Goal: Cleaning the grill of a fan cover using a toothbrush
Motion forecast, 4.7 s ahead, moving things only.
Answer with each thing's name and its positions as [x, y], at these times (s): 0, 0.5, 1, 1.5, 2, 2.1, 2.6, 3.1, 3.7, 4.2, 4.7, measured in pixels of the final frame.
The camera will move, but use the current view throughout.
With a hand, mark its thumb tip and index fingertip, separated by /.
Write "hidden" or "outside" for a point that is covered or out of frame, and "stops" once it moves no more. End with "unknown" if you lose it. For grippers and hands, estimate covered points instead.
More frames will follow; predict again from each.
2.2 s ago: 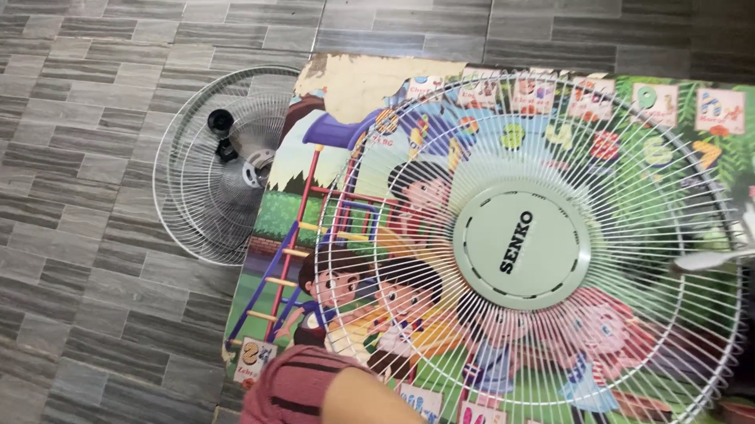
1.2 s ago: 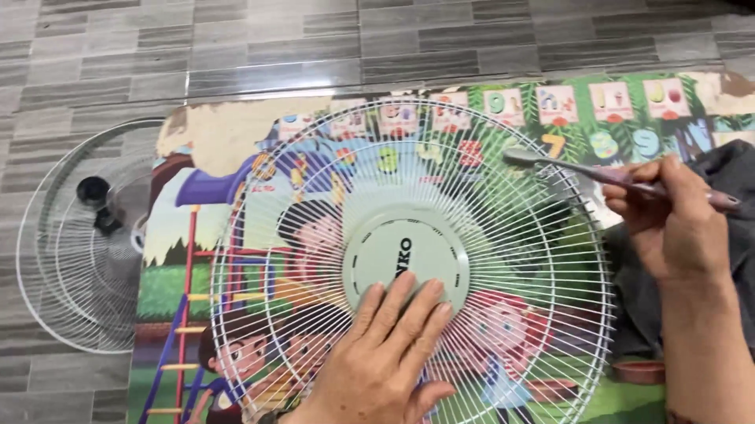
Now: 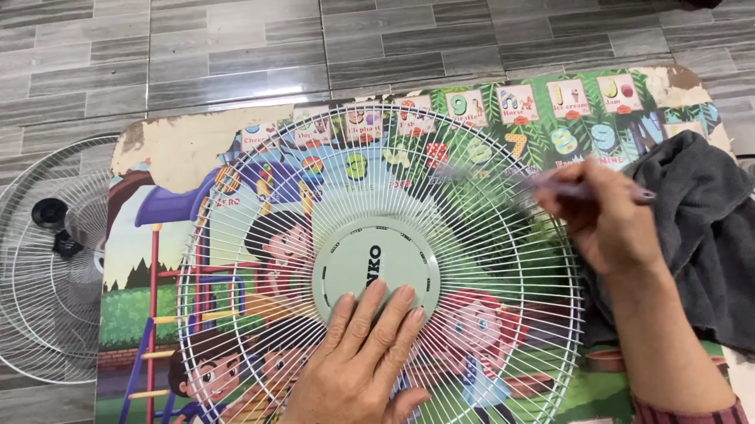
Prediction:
purple and grey toothbrush: [545, 183] [514, 213] [516, 211] [503, 205] [514, 190] [538, 156] [527, 162] [507, 209] [500, 184] [495, 197] [495, 180]
left hand: [431, 389]/[421, 314] [432, 388]/[421, 313] [431, 387]/[421, 313] [430, 385]/[421, 312] [431, 386]/[422, 311] [429, 385]/[421, 311] [429, 385]/[421, 311] [430, 387]/[420, 312] [426, 393]/[417, 316] [428, 392]/[418, 318] [395, 354]/[416, 319]
right hand: [597, 159]/[570, 174] [572, 173]/[548, 193] [564, 178]/[544, 203] [590, 165]/[524, 196] [579, 161]/[540, 187] [599, 145]/[559, 163] [599, 136]/[563, 154] [595, 158]/[560, 180] [575, 165]/[534, 181] [557, 175]/[523, 192] [565, 166]/[526, 181]

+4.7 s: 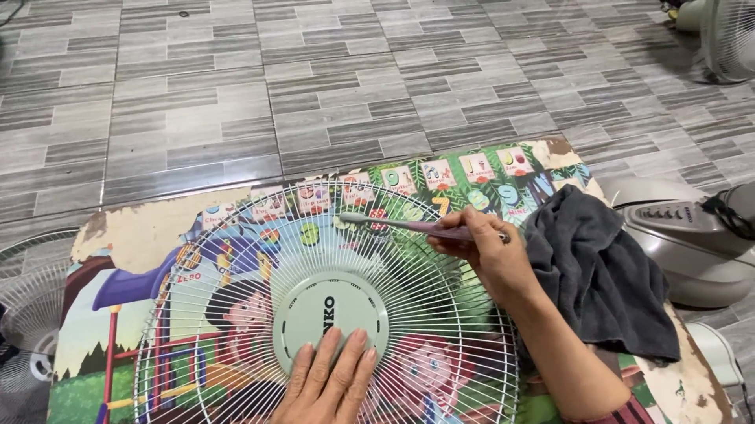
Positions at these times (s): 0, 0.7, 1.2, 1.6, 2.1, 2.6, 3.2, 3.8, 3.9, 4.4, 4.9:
purple and grey toothbrush: [422, 227] [419, 239] [449, 205] [433, 213] [425, 225] [404, 244] [410, 225] [414, 192] [413, 209] [448, 183] [450, 187]
left hand: [359, 397]/[374, 357] [355, 395]/[370, 357] outside/[383, 359] [377, 408]/[379, 358] [388, 419]/[377, 354] [391, 415]/[379, 348] [390, 417]/[377, 348] [392, 423]/[377, 353] outside/[376, 356] [316, 388]/[289, 308] [213, 311]/[192, 278]
right hand: [470, 212]/[446, 226] [466, 216]/[443, 233] [492, 199]/[470, 214] [473, 205]/[450, 222] [480, 202]/[459, 220] [446, 211]/[430, 234] [455, 188]/[437, 207] [456, 181]/[435, 198] [457, 181]/[436, 198] [493, 176]/[461, 184] [502, 189]/[466, 193]

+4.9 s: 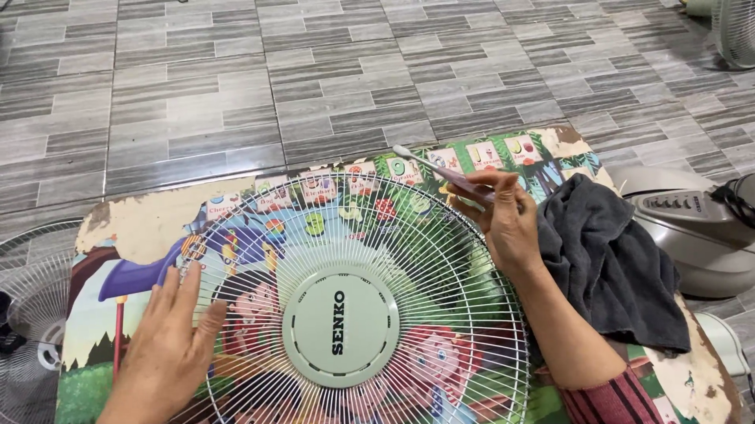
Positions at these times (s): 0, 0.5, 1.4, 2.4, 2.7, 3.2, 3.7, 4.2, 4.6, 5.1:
purple and grey toothbrush: [454, 179] [440, 290] [486, 242] [470, 262] [467, 273] [471, 262] [485, 242] [500, 251] [491, 257] [494, 257]
left hand: [218, 303]/[196, 271] [379, 405]/[403, 367] [380, 402]/[408, 371] [379, 405]/[408, 364] [380, 403]/[407, 364] [377, 404]/[405, 363] [383, 407]/[406, 363] [379, 404]/[406, 367] stops
right hand: [507, 181]/[470, 185] [526, 265]/[496, 307] [554, 238]/[529, 271] [547, 241]/[525, 281] [560, 242]/[534, 283] [553, 241]/[530, 280] [559, 233]/[535, 269] [571, 234]/[552, 271] stops

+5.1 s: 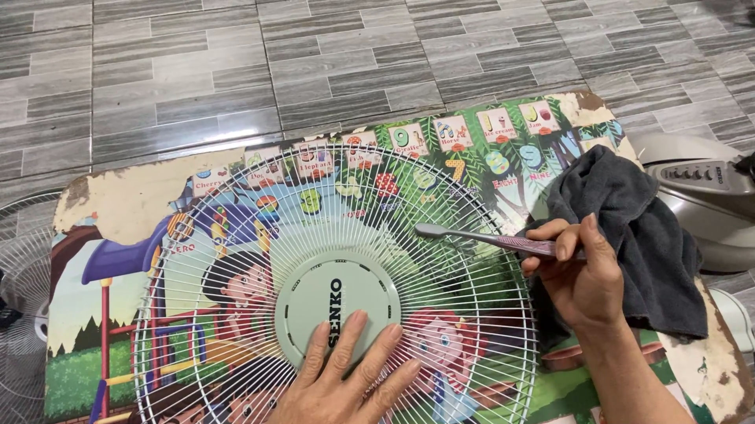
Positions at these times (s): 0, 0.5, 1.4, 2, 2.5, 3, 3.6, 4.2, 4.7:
purple and grey toothbrush: [507, 243] [473, 281] [450, 331] [501, 300] [464, 326] [433, 350] [480, 335] [438, 385] [441, 373]
left hand: [379, 393]/[415, 363] [382, 396]/[415, 363] [376, 395]/[410, 362] outside/[411, 362] outside/[409, 361] outside/[409, 362] [369, 399]/[406, 362] outside/[408, 364] outside/[405, 356]
right hand: [596, 218]/[569, 260] [554, 274]/[545, 304] [467, 392]/[478, 384] [496, 344]/[498, 344] [476, 369]/[479, 378] [450, 397]/[450, 401] [495, 382]/[495, 397] [461, 419]/[468, 406] outside/[458, 423]

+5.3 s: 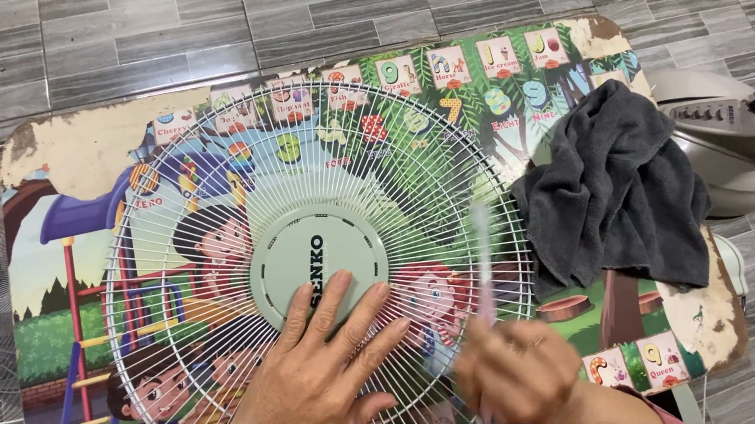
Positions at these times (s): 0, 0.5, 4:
purple and grey toothbrush: [486, 297] [505, 273] [509, 298]
right hand: [452, 360]/[460, 364] [466, 319]/[476, 347] [521, 385]/[516, 373]

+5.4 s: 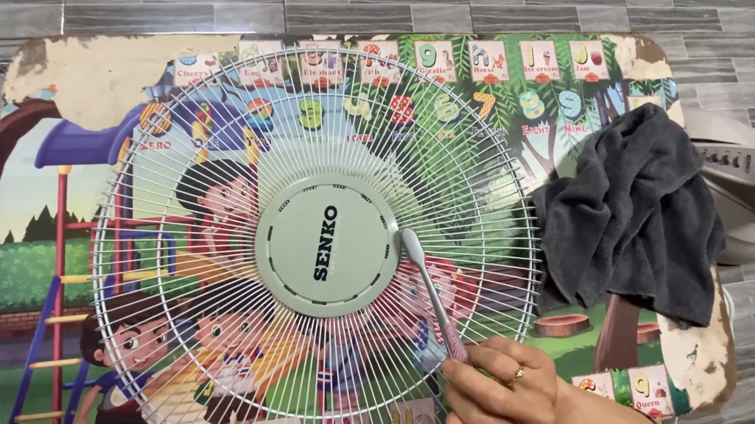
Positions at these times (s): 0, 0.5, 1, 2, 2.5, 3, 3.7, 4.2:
purple and grey toothbrush: [444, 320] [440, 317] [441, 320] [510, 303] [522, 290] [449, 349] [452, 337] [440, 347]
right hand: [441, 400]/[447, 385] [435, 404]/[439, 385] [446, 384]/[441, 381] [486, 363]/[482, 366] [495, 349]/[494, 369] [483, 380]/[468, 370] [468, 379]/[455, 376] [475, 402]/[447, 388]

